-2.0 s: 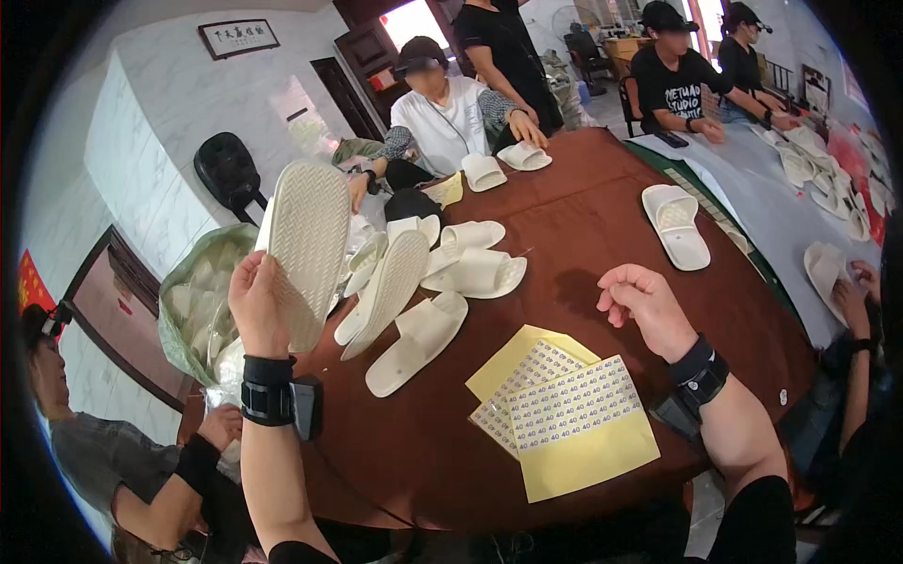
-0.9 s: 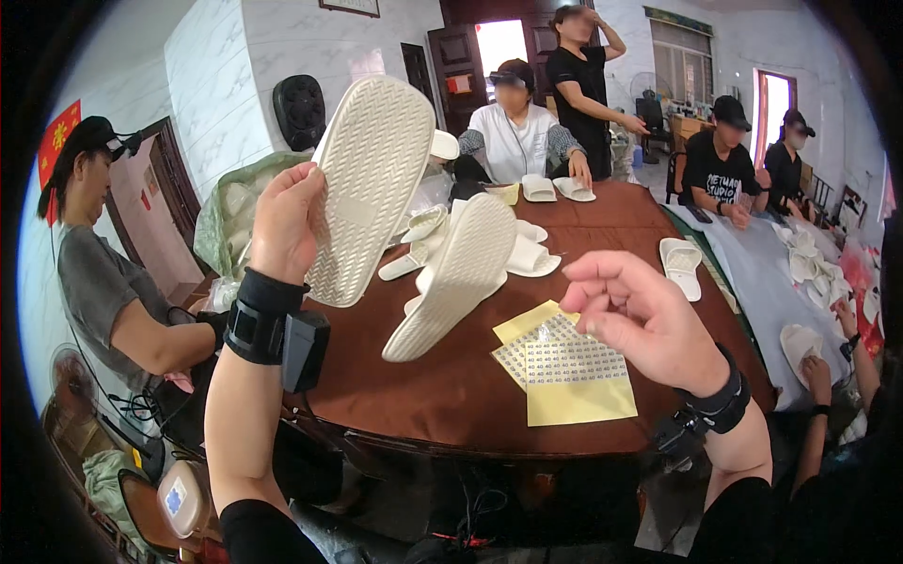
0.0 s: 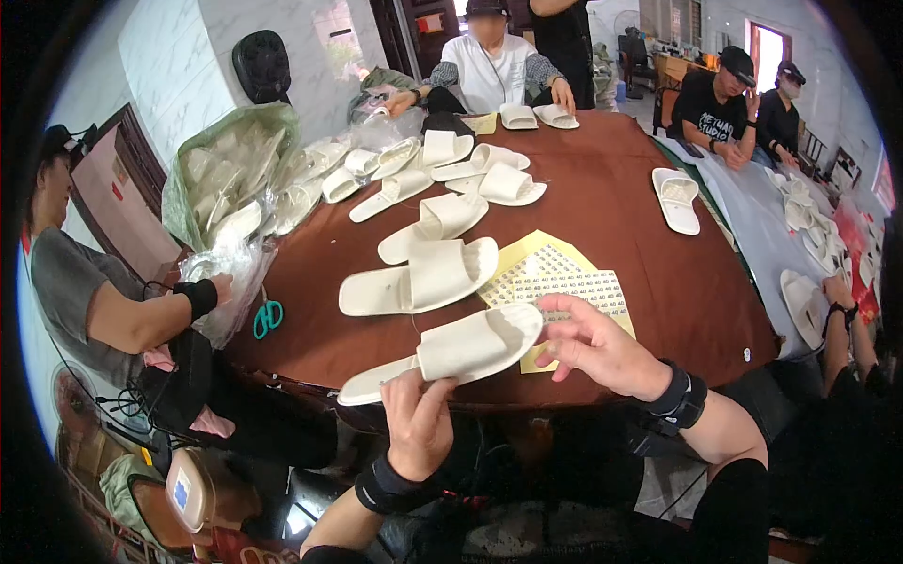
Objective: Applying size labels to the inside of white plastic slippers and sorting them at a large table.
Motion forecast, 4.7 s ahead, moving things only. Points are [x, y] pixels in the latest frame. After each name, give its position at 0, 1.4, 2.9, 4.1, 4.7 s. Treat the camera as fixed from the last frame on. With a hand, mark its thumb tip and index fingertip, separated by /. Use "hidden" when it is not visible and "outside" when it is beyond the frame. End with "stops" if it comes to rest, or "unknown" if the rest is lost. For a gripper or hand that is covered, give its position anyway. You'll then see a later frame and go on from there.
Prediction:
white plastic slipper: [449, 352] [463, 328] [455, 302] stops
white plastic slipper: [420, 278] [417, 285] [383, 315] stops
left hand: [439, 396]/[445, 380] [383, 331]/[374, 303] [386, 341]/[387, 334] stops
right hand: [552, 346]/[537, 306] [544, 279]/[532, 271] [444, 396]/[425, 373] [440, 403]/[419, 383] [438, 403]/[419, 384]

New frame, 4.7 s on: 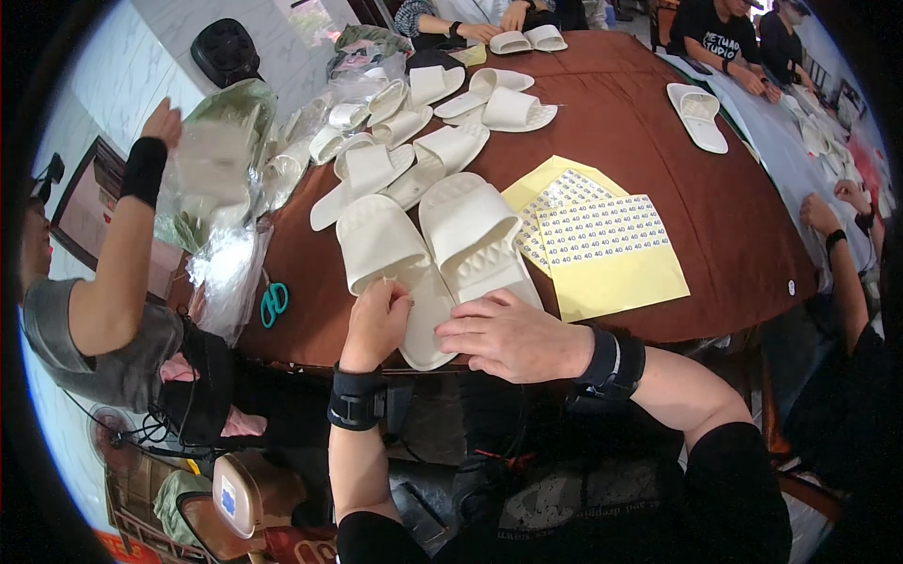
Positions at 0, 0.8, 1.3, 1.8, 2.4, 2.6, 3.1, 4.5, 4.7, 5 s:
left hand: [404, 297]/[400, 295] [405, 300]/[401, 296] [395, 308]/[395, 308] [396, 314]/[393, 314] [390, 311]/[386, 300] [393, 315]/[386, 301] [400, 315]/[390, 305] [404, 337]/[402, 319] stops

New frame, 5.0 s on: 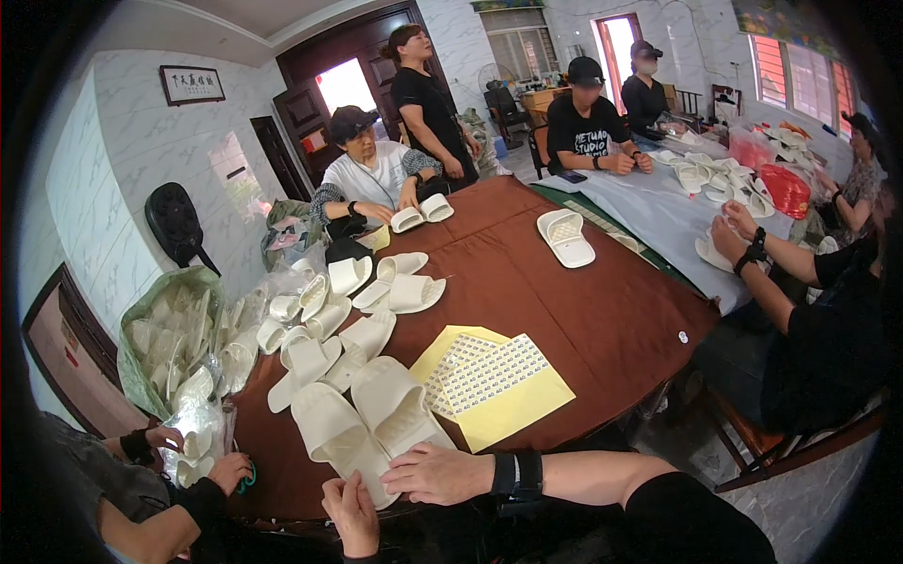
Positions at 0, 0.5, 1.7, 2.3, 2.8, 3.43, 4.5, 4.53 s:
white plastic slipper: [399, 412] [399, 412] [399, 412] [399, 412] [401, 418] [419, 421] hidden hidden
white plastic slipper: [340, 441] [340, 441] [340, 441] [342, 443] [343, 451] [375, 438] [409, 406] [420, 394]
left hand: [362, 489]/[356, 476] [360, 491]/[354, 476] [351, 496]/[347, 487] [349, 492]/[374, 498] [340, 498]/[360, 493] [361, 500]/[394, 495] [389, 505]/[413, 509] [388, 502]/[411, 507]
right hand: [412, 499]/[393, 491] [414, 501]/[392, 491] [409, 498]/[391, 490] [417, 502]/[393, 496] [440, 487]/[414, 469] [436, 488]/[422, 470] [483, 443]/[472, 417] [495, 434]/[486, 407]

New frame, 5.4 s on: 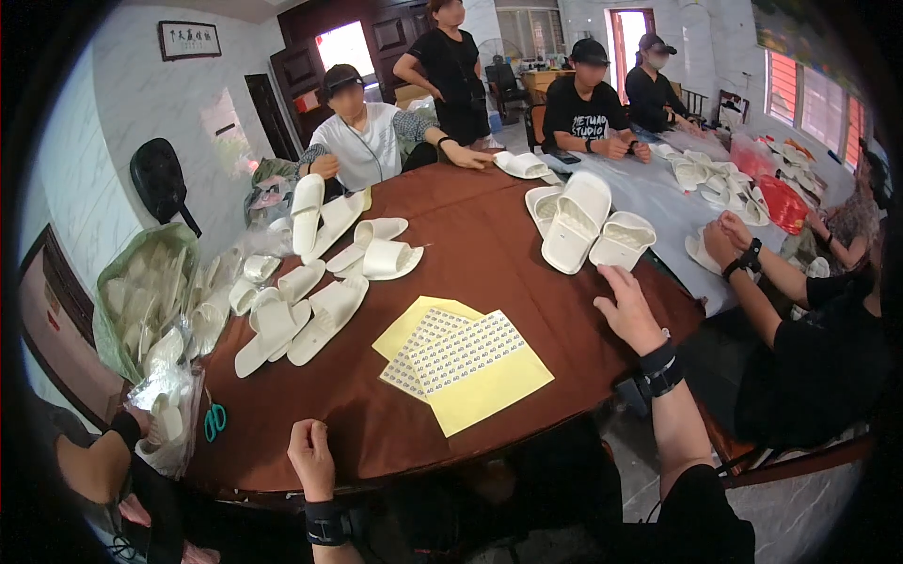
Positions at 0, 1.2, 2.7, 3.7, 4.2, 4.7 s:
white plastic slipper: [272, 336] [272, 336] [315, 351] [376, 421] [350, 403] [382, 383]
white plastic slipper: [271, 305] [271, 305] [349, 382] [362, 366] [306, 431] [329, 405]
left hand: [315, 422]/[319, 426] [279, 348]/[277, 346] [276, 354]/[288, 350] [334, 412]/[333, 391] [313, 387]/[317, 391] [323, 381]/[328, 377]
right hand: [600, 301]/[603, 267] [565, 341]/[561, 322] [561, 341]/[558, 326] stops

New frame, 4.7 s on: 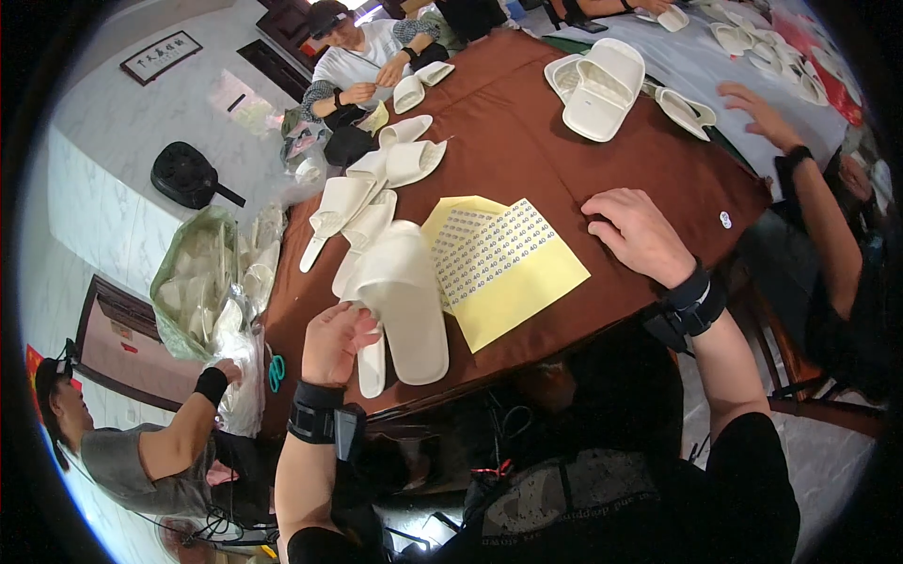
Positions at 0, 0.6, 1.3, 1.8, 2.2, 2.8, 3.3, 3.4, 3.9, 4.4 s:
white plastic slipper: [405, 300] [422, 302] stops
yellow size 40 sticker sheet: [509, 272] [509, 272] [509, 272] [509, 272] [509, 272] [509, 272] [509, 272] [509, 272] [509, 272] [512, 247]
left hand: [353, 309]/[362, 303] [392, 380]/[384, 366] [425, 359]/[417, 346] [436, 356]/[424, 342] [432, 354]/[424, 340] [550, 373]/[516, 316] [557, 309]/[556, 288] [550, 305]/[558, 289] [554, 336]/[541, 302] [464, 365]/[435, 325]
right hand: [595, 228]/[591, 211] [604, 221]/[599, 206] [578, 231]/[564, 220] [483, 289]/[466, 286] [481, 289]/[466, 285] [416, 172]/[398, 164] [428, 183]/[408, 179] [436, 203]/[412, 201] [490, 235]/[482, 224] [520, 280]/[493, 249]

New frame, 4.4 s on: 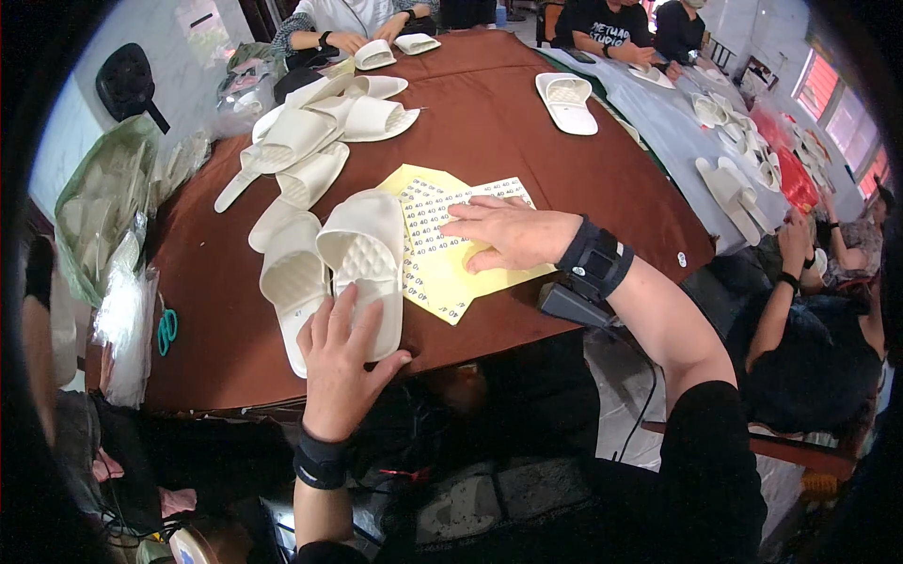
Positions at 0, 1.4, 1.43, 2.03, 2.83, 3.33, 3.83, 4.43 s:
white plastic slipper: [365, 268] [342, 239] [343, 239] [369, 237] stops
yellow size 40 sticker sheet: [494, 235] [486, 253] [486, 248] [470, 253] stops
yellow size sticker sheet: [429, 240] [414, 208] [415, 203] [438, 183] stops
left hand: [397, 357]/[374, 306] [367, 314]/[340, 285] [368, 313]/[341, 285] [411, 305]/[381, 272] [434, 299]/[422, 272] stops
right hand: [472, 273]/[446, 234] [434, 316]/[409, 277] [434, 307]/[413, 269] [448, 217]/[435, 204] [433, 251]/[412, 239] [436, 248]/[413, 234] [435, 249]/[411, 240] [433, 248]/[410, 241]

